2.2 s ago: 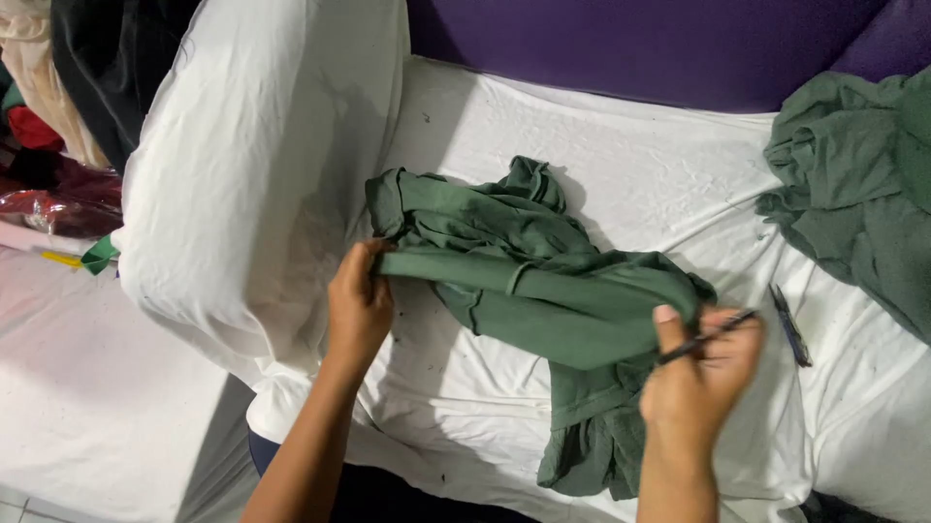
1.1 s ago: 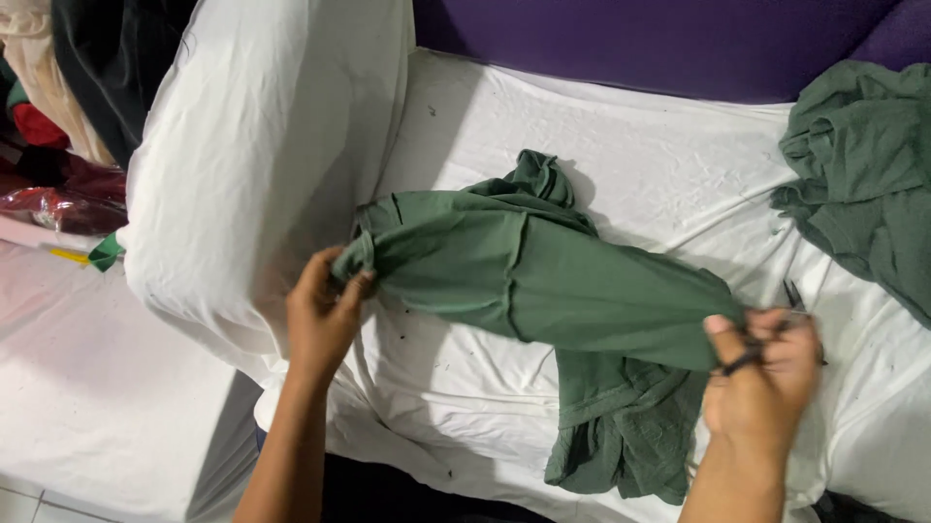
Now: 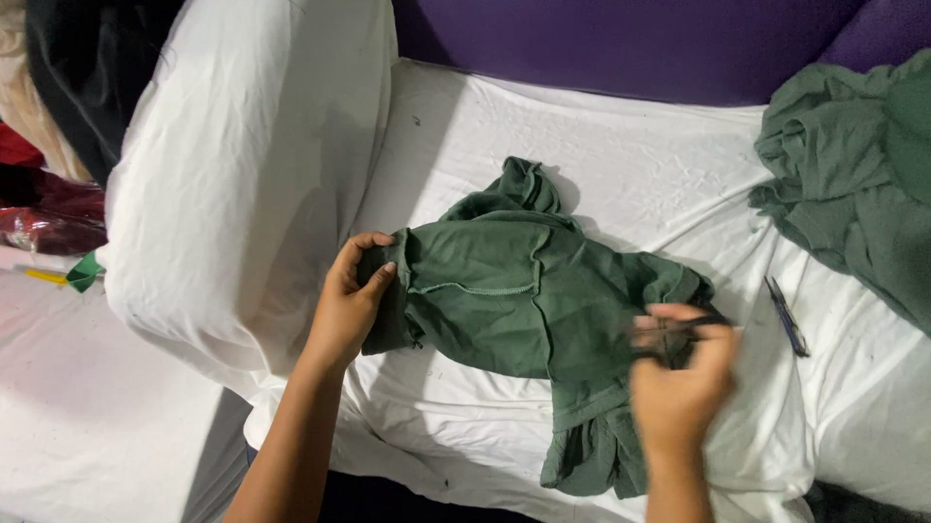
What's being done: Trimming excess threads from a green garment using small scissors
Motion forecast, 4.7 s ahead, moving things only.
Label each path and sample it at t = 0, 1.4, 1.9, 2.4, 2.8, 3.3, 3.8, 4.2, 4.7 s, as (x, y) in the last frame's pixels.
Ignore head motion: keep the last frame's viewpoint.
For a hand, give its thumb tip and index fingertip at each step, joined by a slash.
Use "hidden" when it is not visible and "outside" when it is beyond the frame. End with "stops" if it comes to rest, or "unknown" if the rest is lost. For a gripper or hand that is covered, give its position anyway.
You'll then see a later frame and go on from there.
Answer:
green garment with ribbed waistband: (545, 302) (537, 295) (537, 294) (532, 285) (538, 273) stops
small black-handled scissors: (672, 331) (536, 357) (537, 316) (542, 296) (493, 301) (525, 324) (492, 305) (495, 297) (509, 301)
left hand: (391, 262)/(390, 244) (388, 265)/(388, 248) (390, 272)/(378, 242) (366, 260)/(367, 245) (366, 266)/(372, 243) (375, 285)/(372, 236) (405, 305)/(395, 243) (407, 294)/(405, 277) (405, 292)/(416, 290)
right hand: (652, 338)/(668, 313) (521, 368)/(516, 356) (536, 320)/(548, 303) (552, 296)/(560, 291) (501, 298)/(510, 287) (489, 340)/(530, 278) (450, 316)/(482, 296) (470, 306)/(505, 296) (483, 312)/(520, 311)

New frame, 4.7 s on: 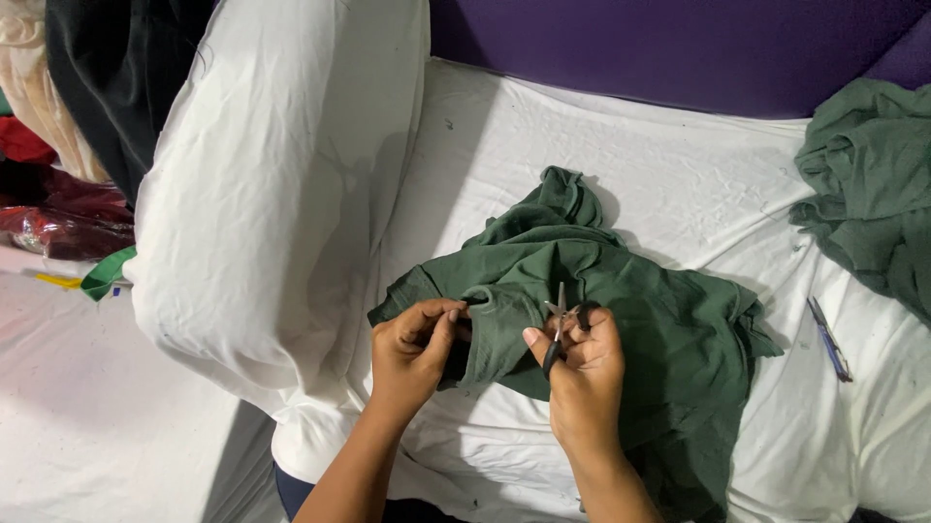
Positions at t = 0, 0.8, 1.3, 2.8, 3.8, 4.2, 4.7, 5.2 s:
green garment with ribbed waistband: (596, 293) (605, 318) (608, 318) (614, 324) (598, 307) (603, 307) (609, 304) (611, 305)
small black-handled scissors: (560, 323) (677, 360) (645, 361) (522, 337) (544, 351) (522, 341) (551, 332) (501, 343)
left hand: (453, 313)/(463, 310) (427, 344)/(429, 325) (441, 351)/(439, 338) (470, 333)/(477, 309) (494, 340)/(475, 282) (496, 342)/(481, 296) (497, 341)/(490, 309) (497, 342)/(481, 310)
right hand: (532, 334)/(571, 334) (634, 367)/(661, 350) (621, 365)/(660, 352) (494, 345)/(514, 316) (524, 371)/(564, 357) (511, 349)/(531, 328) (528, 323)/(555, 319) (521, 339)/(526, 328)

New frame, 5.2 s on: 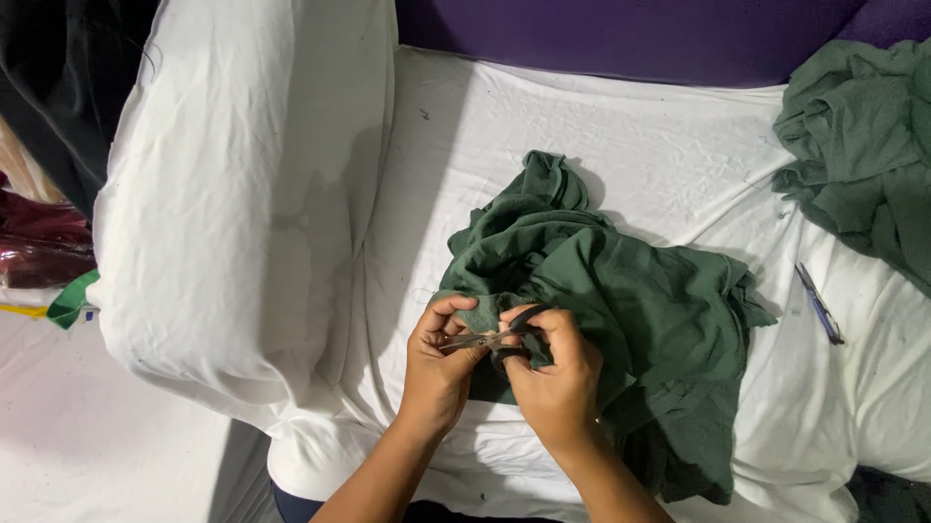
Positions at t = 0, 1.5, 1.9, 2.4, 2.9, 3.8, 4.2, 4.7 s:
green garment with ribbed waistband: (604, 291) (601, 290) (603, 284) (612, 300) (616, 296) (596, 308) (601, 307) (613, 304)
small black-handled scissors: (495, 338) (563, 325) (559, 317) (651, 314) (624, 352) (612, 267) (569, 293) (541, 280)
left hand: (490, 337)/(472, 306) (498, 339)/(473, 310) (512, 346)/(480, 294) (481, 344)/(485, 323) (500, 333)/(495, 321) (457, 264)/(468, 279) (458, 255)/(475, 272) (470, 263)/(493, 270)
right hand: (515, 333)/(519, 321) (536, 318)/(564, 315) (533, 325)/(564, 311) (611, 316)/(640, 307) (580, 348)/(625, 334) (570, 269)/(605, 259) (527, 300)/(584, 263) (521, 295)/(559, 260)

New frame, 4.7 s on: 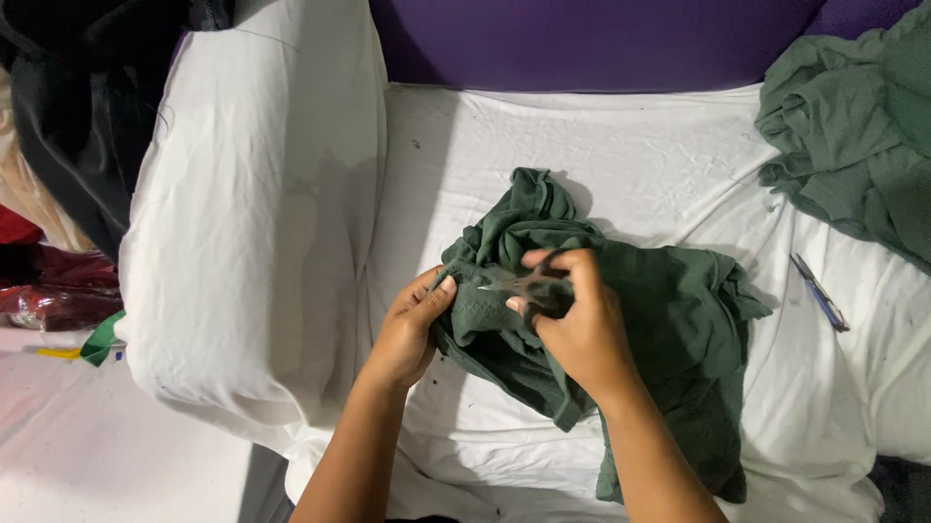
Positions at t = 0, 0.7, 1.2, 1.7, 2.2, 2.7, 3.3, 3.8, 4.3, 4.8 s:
small black-handled scissors: (527, 288) (481, 310) (583, 286) (618, 324) (667, 324) (657, 343) (647, 334) (638, 352) (510, 369) (576, 405)
left hand: (459, 277)/(482, 282) (464, 311)/(473, 305) (416, 288)/(400, 271) (473, 354)/(460, 345) (473, 327)/(469, 304) (452, 315)/(457, 316) (526, 337)/(533, 310) (490, 310)/(478, 336) (495, 315)/(473, 345) (478, 303)/(469, 336)
right hand: (509, 304)/(541, 268) (502, 327)/(506, 285) (570, 303)/(604, 271) (569, 329)/(606, 320) (617, 324)/(657, 311) (607, 336)/(653, 332) (589, 330)/(634, 319) (602, 327)/(644, 345) (515, 332)/(534, 341) (537, 396)/(574, 385)

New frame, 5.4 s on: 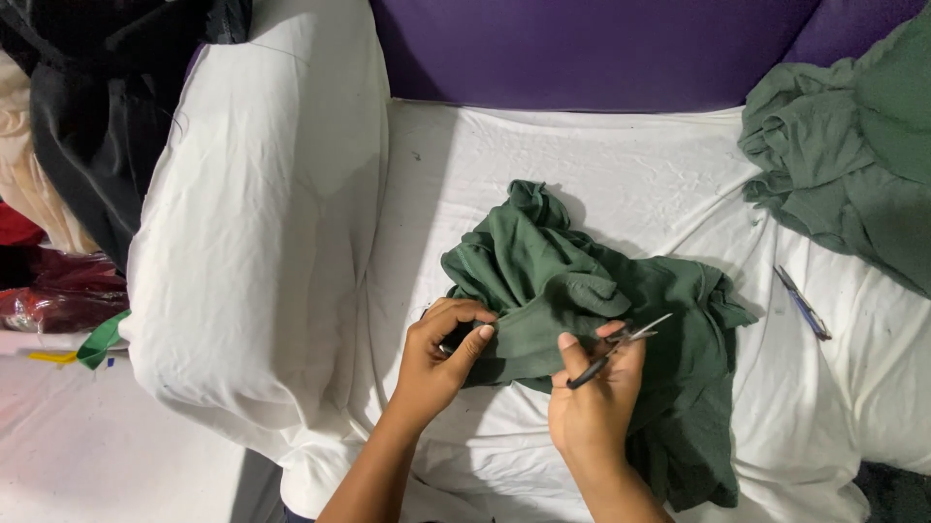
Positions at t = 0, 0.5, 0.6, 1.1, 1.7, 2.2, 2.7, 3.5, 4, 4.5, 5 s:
green garment with ribbed waistband: (589, 305) (591, 302) (588, 302) (592, 296) (584, 306) (551, 200) (523, 260) (518, 282) (521, 274) (546, 275) (513, 285)
small black-handled scissors: (618, 346) (648, 326) (652, 323) (662, 322) (618, 336) (654, 212) (613, 331) (678, 353) (592, 340) (760, 361) (639, 407)
left hand: (490, 326)/(495, 324) outside/(524, 508) unknown
right hand: (569, 339)/(599, 337) (598, 323)/(623, 324) (600, 322)/(629, 324) (608, 323)/(637, 321) (601, 364)/(663, 320) (612, 212)/(678, 194) (577, 330)/(606, 318) (643, 350)/(675, 341) (551, 335)/(580, 332) (689, 338)/(731, 343) (606, 394)/(639, 394)

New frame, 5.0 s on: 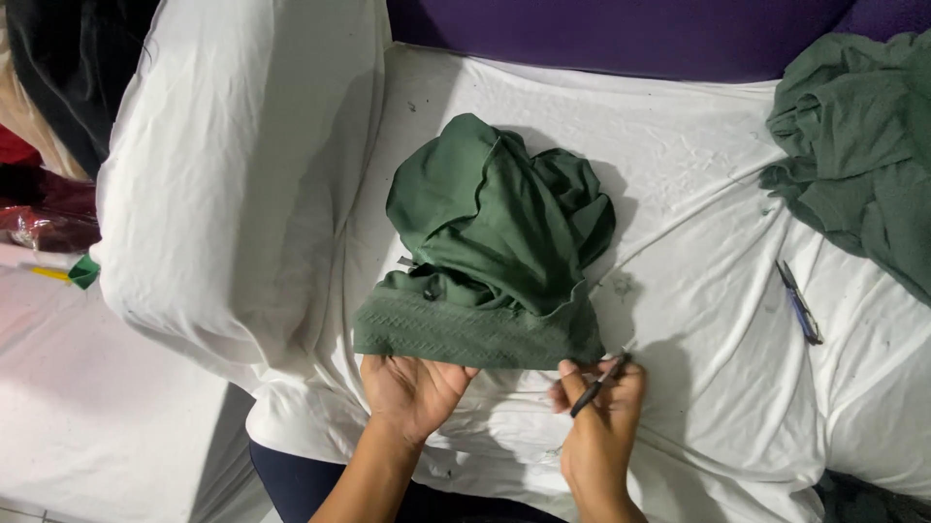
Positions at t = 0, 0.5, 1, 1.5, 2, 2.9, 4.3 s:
green garment with ribbed waistband: (487, 247) (473, 243) (473, 254) (474, 254) (470, 252) (507, 256) (521, 252)
small black-handled scissors: (599, 384) (565, 342) (545, 341) (525, 274) (538, 247) (664, 323) (559, 299)
left hand: (383, 310)/(441, 289) (355, 306)/(410, 271) (380, 333)/(437, 301) (400, 364)/(436, 339) (467, 438)/(496, 401) (474, 424)/(479, 413) (410, 247)/(417, 228)
right hand: (569, 368)/(603, 371) (537, 340)/(579, 337) (518, 342)/(552, 322) (487, 276)/(536, 252) (503, 248)/(540, 228) (624, 308)/(665, 301) (555, 309)/(583, 289)

